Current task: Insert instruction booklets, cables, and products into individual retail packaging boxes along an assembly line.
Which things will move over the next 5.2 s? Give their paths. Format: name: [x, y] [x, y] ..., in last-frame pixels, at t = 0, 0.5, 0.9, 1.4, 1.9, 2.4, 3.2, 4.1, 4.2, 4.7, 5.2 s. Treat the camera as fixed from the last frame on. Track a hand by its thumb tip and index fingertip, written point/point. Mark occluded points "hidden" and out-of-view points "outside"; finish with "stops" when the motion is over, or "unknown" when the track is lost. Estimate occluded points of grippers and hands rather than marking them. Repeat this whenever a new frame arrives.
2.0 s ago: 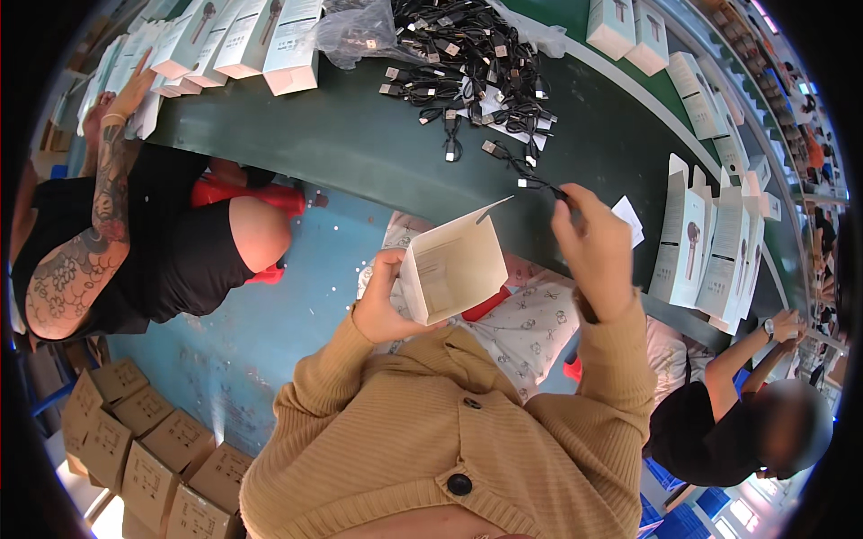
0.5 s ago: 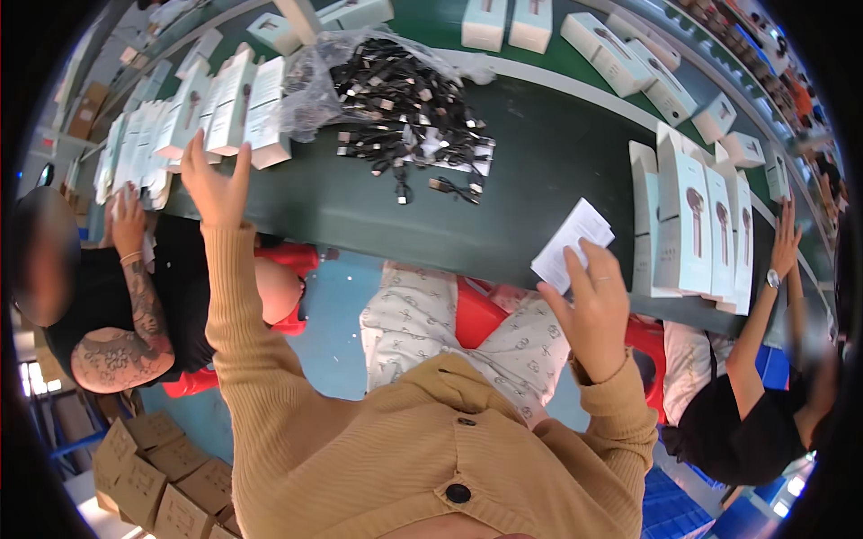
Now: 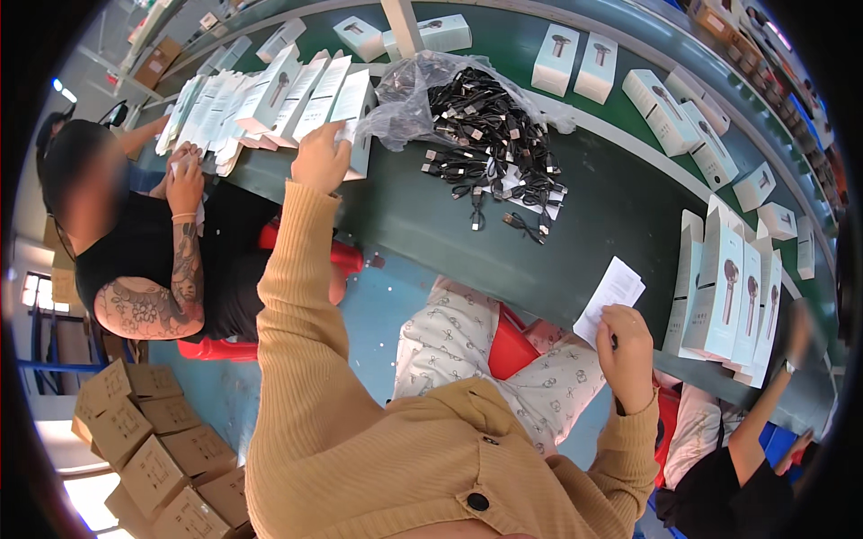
white retail box: [351, 121] [318, 173] [459, 271] [479, 297] [488, 304] [490, 302] [437, 279] [621, 289] [659, 290] [761, 286] [774, 285]
instruction leaflet: [610, 299] [652, 267] [591, 262] [569, 277] [543, 276] [528, 269] [429, 282] hidden hidden hidden hidden
left hand: [348, 138]/[334, 118] [304, 209]/[300, 181] [435, 325]/[400, 244] [453, 354]/[430, 268] [463, 368]/[461, 300] [463, 367]/[459, 296] [442, 351]/[418, 280] [573, 344]/[597, 277] [594, 333]/[623, 276] [537, 324]/[553, 256] [333, 182]/[303, 153]
right hand: [603, 326]/[603, 312] [688, 307]/[692, 294] [673, 285]/[673, 263] [608, 281]/[601, 267] [576, 261]/[576, 242] [573, 259]/[546, 248] [532, 226]/[532, 219] [579, 386]/[638, 334] [611, 386]/[671, 338] [775, 325]/[790, 304] [671, 299]/[676, 277]

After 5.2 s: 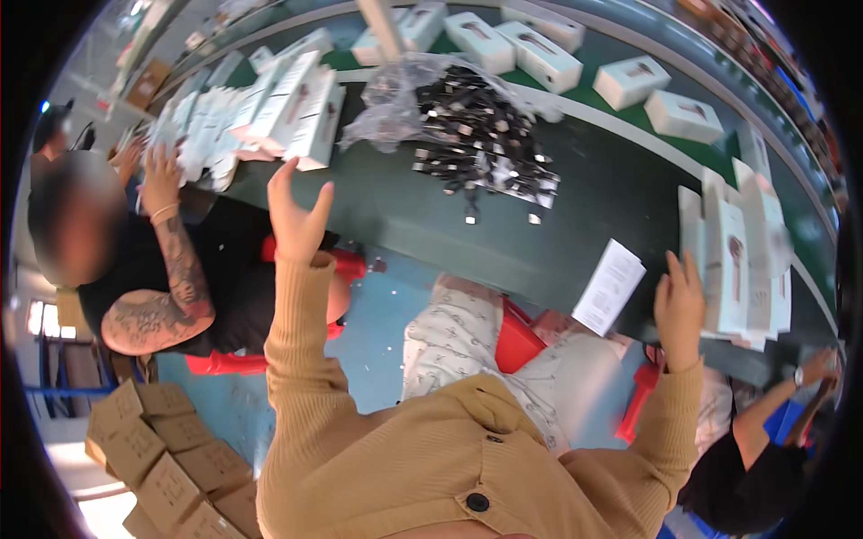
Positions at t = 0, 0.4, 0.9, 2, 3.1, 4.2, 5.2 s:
white retail box: [317, 124] [316, 116] [321, 158] [541, 312] [534, 331] [690, 271] [690, 271]
white retail box: hidden hidden hidden hidden hidden [282, 107] [467, 237]
instruction leaflet: [608, 287] [608, 287] [608, 283] [573, 311] hidden hidden hidden
instruction leaflet: hidden hidden hidden hidden [598, 270] [605, 279] [646, 273]
black USB cable: hidden [534, 206] [534, 206] [534, 206] [514, 332] hidden hidden
left hand: [329, 185]/[298, 159] [324, 142]/[298, 132] [297, 198]/[294, 188] [486, 383]/[500, 314] [504, 372]/[511, 306] [298, 127]/[267, 103] [445, 314]/[427, 230]
right hand: [671, 278]/[674, 255] [698, 268]/[708, 251] [590, 325]/[602, 300] [606, 305]/[594, 287] [589, 353]/[588, 328] [582, 330]/[595, 293] [714, 304]/[721, 284]

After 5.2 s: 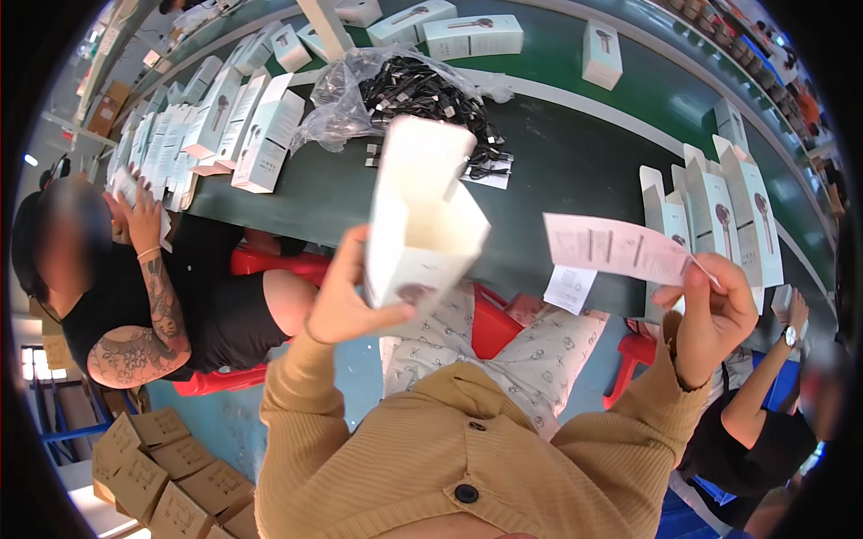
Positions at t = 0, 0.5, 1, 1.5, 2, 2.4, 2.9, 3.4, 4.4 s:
white retail box: [421, 229] [478, 294] [446, 298] [483, 279] [694, 226] [686, 227] stops
white retail box: hidden hidden hidden hidden hidden [240, 119] [253, 129] [424, 271] [411, 283]
instruction leaflet: [614, 247] [502, 282] [451, 301] hidden hidden hidden hidden hidden hidden
instruction leaflet: hidden hidden [574, 264] [574, 264] [574, 264] [574, 264] [574, 263] [550, 226] [411, 296]
black USB cable: hidden hidden [521, 170] [482, 322] hidden hidden hidden hidden hidden
left hand: [411, 309]/[384, 226] [464, 366]/[457, 288] [448, 360]/[447, 300] [485, 363]/[483, 290] [529, 310]/[512, 221] [251, 164]/[214, 148] [266, 175]/[230, 150] [401, 361]/[393, 255] [428, 341]/[405, 281]
right hand: [689, 273]/[695, 252] [515, 283]/[509, 252] [531, 178]/[531, 167] [525, 381]/[529, 303] [675, 294]/[703, 265] [569, 316]/[579, 274] [587, 284]/[586, 272] [626, 242]/[619, 221] [475, 144]/[489, 131]

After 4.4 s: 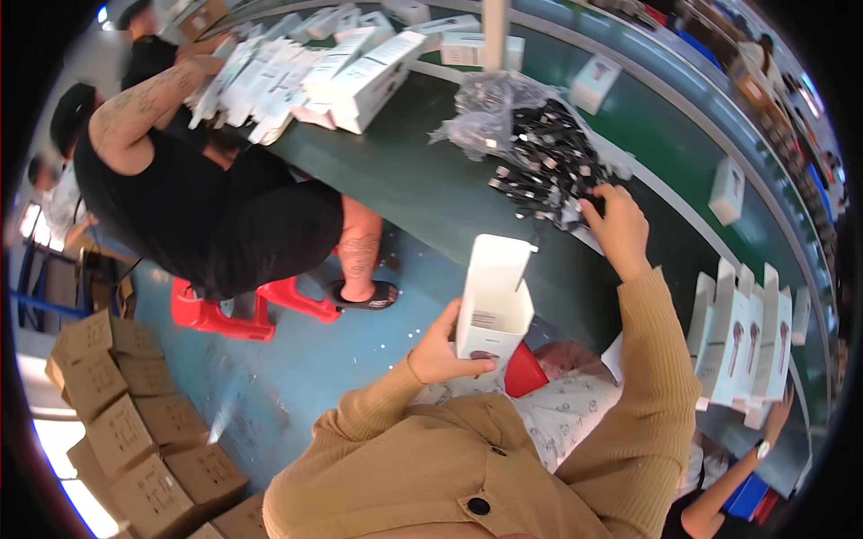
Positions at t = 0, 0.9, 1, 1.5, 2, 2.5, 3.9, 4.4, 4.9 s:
white retail box: [728, 337] [728, 337] [728, 337] [728, 337] [735, 324] [743, 316] hidden hidden hidden
white retail box: [495, 307] [507, 299] [524, 298] [760, 330] [745, 324] stops
white retail box: hidden hidden hidden hidden hidden hidden [408, 174] [535, 283] [528, 318]
instruction leaflet: [485, 318] [531, 321] hidden hidden hidden hidden hidden hidden hidden
instruction leaflet: hidden [644, 326] [644, 326] [644, 326] [644, 326] [644, 326] [630, 325] [684, 304] hidden
left hand: [490, 365]/[484, 303] [541, 385]/[538, 314] [562, 382]/[563, 315] [674, 374]/[668, 327] [727, 361]/[709, 314] [738, 335]/[722, 294] [403, 220]/[383, 165] [480, 348]/[490, 275] [477, 378]/[500, 311]
right hand: [585, 202]/[599, 195] [565, 407]/[597, 362] [559, 408]/[598, 356] [757, 369]/[778, 350] [800, 403]/[804, 396] [770, 414]/[770, 406] [623, 366]/[628, 345] [723, 338]/[730, 321] [573, 305]/[571, 284]

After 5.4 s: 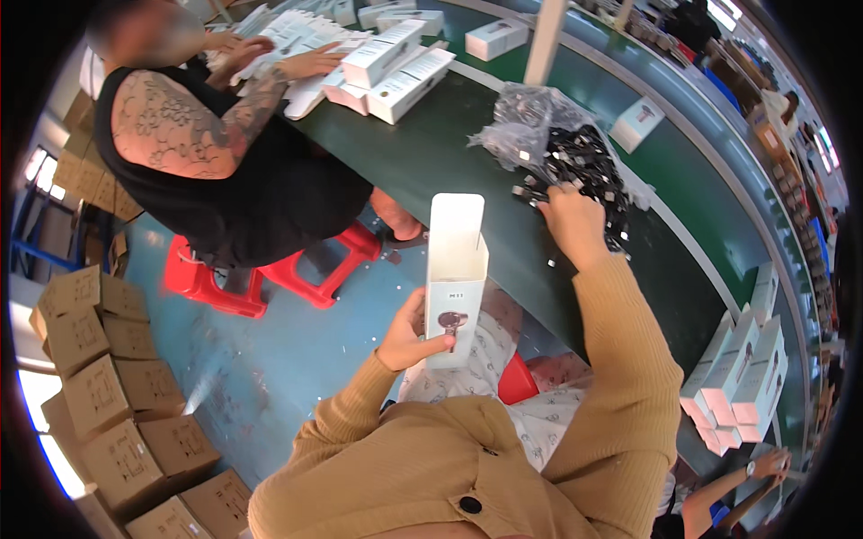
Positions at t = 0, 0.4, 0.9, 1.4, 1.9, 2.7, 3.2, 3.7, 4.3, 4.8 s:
white retail box: [454, 286] [477, 277] [535, 292] [553, 302] [623, 314] [697, 352] stops
white retail box: [410, 85] [410, 85] [410, 85] [410, 85] [410, 85] [410, 85] [410, 85] [427, 86] [466, 122] [543, 296]
instruction leaflet: hidden hidden hidden [528, 248] [528, 248] [605, 348] [561, 302] [506, 100] [597, 149] [604, 306]
black USB cable: [537, 197] [580, 207] [596, 271] hidden hidden hidden hidden hidden hidden hidden
left hand: [453, 340]/[446, 287] [474, 335]/[460, 276] [511, 355]/[507, 273] [530, 345]/[514, 268] [588, 398]/[581, 289] [573, 364]/[604, 344] [537, 277]/[547, 267] [436, 90]/[426, 69] [456, 169]/[431, 109] [498, 359]/[488, 259]
right hand: [544, 205]/[557, 202] [588, 209]/[593, 204] [570, 340]/[578, 294] [570, 354]/[607, 299] [607, 360]/[642, 318] [619, 360]/[630, 334] [596, 299]/[589, 292] [508, 102]/[506, 114] [637, 174]/[627, 158] [651, 310]/[645, 298]

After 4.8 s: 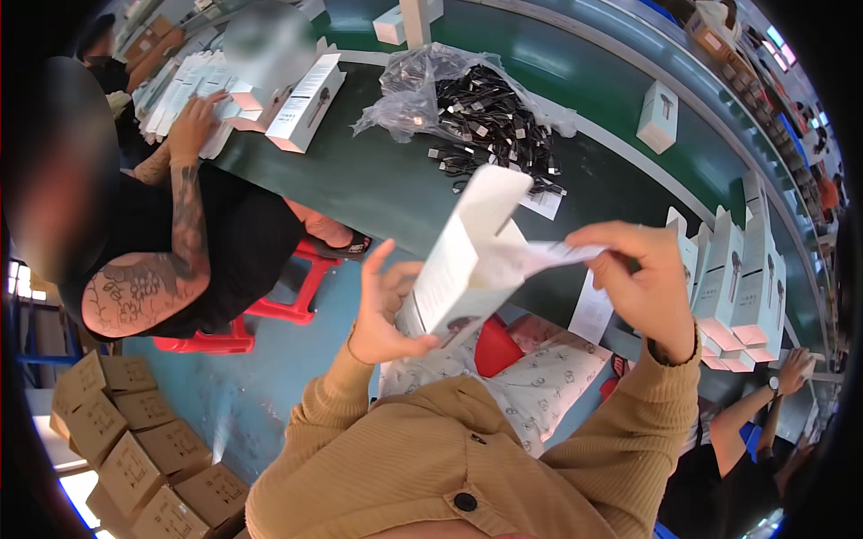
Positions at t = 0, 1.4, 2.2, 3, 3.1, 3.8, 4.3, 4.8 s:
white retail box: [465, 263] [494, 333] [701, 274] [700, 284] stops
white retail box: [306, 105] [306, 105] [306, 105] [306, 108] [300, 117] [530, 329] [474, 307] [509, 313]
instruction leaflet: [592, 310] [592, 310] [592, 310] [598, 282] [598, 273] [607, 324] [464, 312] hidden
black USB cable: hidden hidden hidden hidden hidden [564, 194] [551, 188] [577, 291]
left hand: [436, 340]/[400, 239] [488, 378]/[483, 302] [604, 368]/[623, 305] [305, 127]/[281, 106] [303, 155]/[283, 134] [472, 392]/[497, 312] [446, 379]/[454, 307] [471, 367]/[478, 297]
right hand: [588, 250]/[575, 237] [557, 361]/[556, 336] [685, 318]/[718, 289] [592, 329]/[594, 323] [593, 316]/[598, 316] [631, 344]/[631, 323] [569, 199]/[573, 189] [605, 322]/[600, 296]

